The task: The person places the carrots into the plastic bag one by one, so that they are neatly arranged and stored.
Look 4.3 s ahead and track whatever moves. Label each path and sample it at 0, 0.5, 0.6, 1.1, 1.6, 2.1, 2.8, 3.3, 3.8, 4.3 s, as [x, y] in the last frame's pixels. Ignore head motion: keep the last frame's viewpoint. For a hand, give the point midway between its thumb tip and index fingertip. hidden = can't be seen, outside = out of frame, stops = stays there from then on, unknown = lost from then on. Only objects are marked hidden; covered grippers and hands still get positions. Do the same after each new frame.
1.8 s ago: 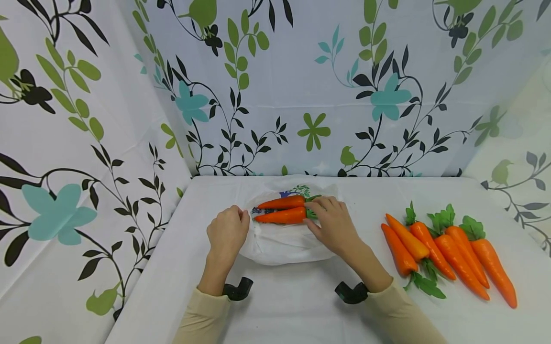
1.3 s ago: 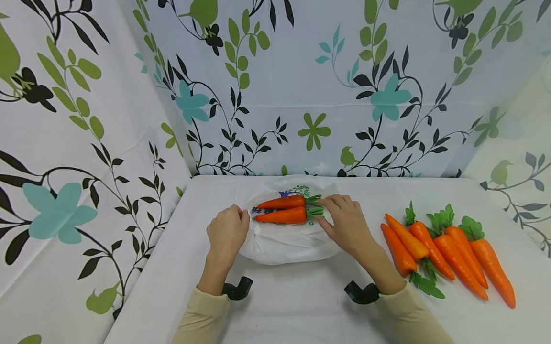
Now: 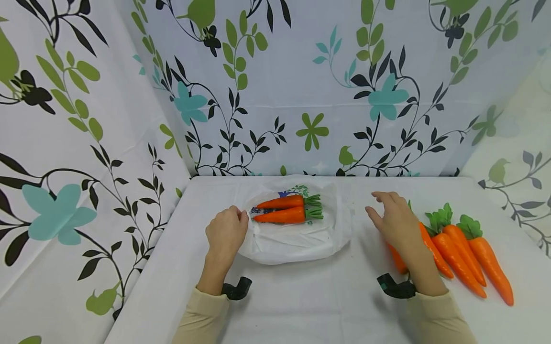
yellow-orange toy carrot: [398, 232] [398, 232] [398, 232] [398, 232] [398, 232] [389, 224] [387, 224] [385, 223] [385, 222] [384, 217]
right hand: [365, 202] [377, 204] [380, 205] [385, 211] [389, 218] [389, 222] [388, 227] [386, 228] [385, 227] [383, 223]

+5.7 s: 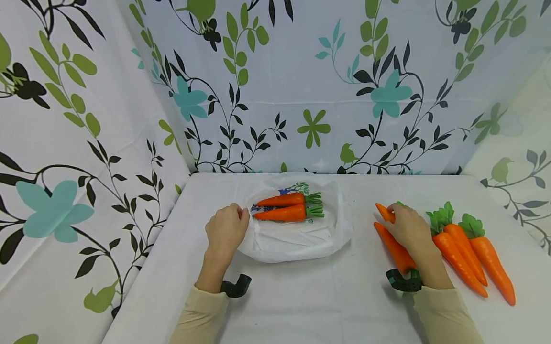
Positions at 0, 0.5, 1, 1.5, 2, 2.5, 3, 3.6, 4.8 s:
yellow-orange toy carrot: [388, 215] [386, 214] [385, 212] [382, 210] [379, 207] [377, 207] [374, 207] [367, 208] [332, 214]
right hand: [380, 218] [378, 217] [377, 215] [376, 211] [373, 208] [371, 208] [368, 208] [360, 209] [328, 215]

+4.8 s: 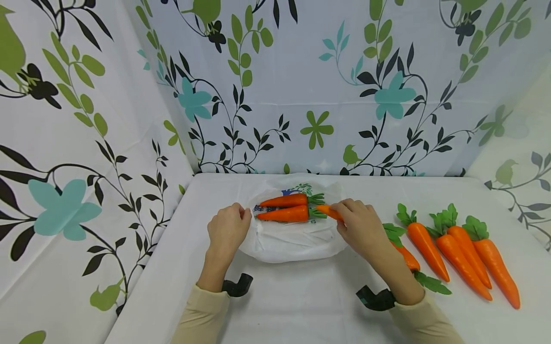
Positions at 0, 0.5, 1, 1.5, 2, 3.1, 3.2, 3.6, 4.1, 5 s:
yellow-orange toy carrot: [335, 215] [316, 216] [302, 219] [288, 224] [281, 226] [275, 230] [275, 230] [276, 230] [276, 229] [288, 228]
right hand: [331, 216] [311, 217] [296, 221] [283, 226] [277, 228] [270, 230] [269, 230] [269, 230] [271, 228] [283, 223]

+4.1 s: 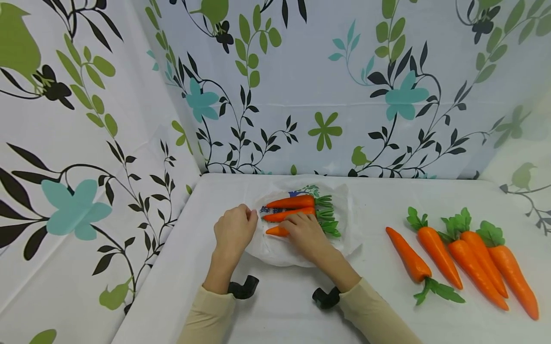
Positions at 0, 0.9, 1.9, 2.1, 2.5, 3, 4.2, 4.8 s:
yellow-orange toy carrot: [283, 231] [296, 231] stops
right hand: [278, 230] [290, 225] [332, 223] [341, 222] [362, 225] [376, 236] [398, 256] [397, 257]

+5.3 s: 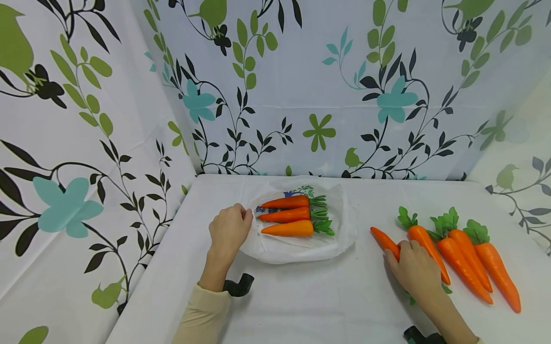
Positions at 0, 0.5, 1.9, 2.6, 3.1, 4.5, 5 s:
orange toy carrot: [393, 247] [395, 242] [365, 217] [338, 213] [316, 217] [287, 243] [286, 245]
right hand: [389, 254] [390, 247] [361, 220] [335, 216] [314, 219] [285, 243] [285, 245]

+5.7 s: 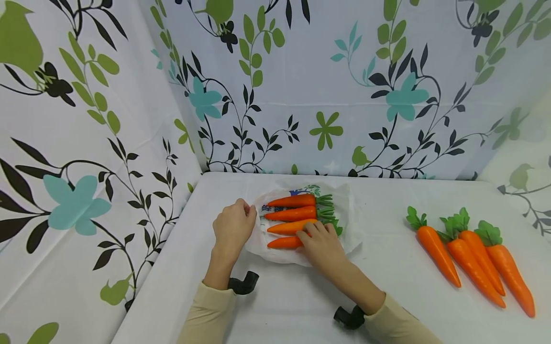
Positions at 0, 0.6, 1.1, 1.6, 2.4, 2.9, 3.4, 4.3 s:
right hand: [294, 242] [305, 235] [324, 228] [340, 222] [359, 214] [382, 207] [401, 210] [415, 229]

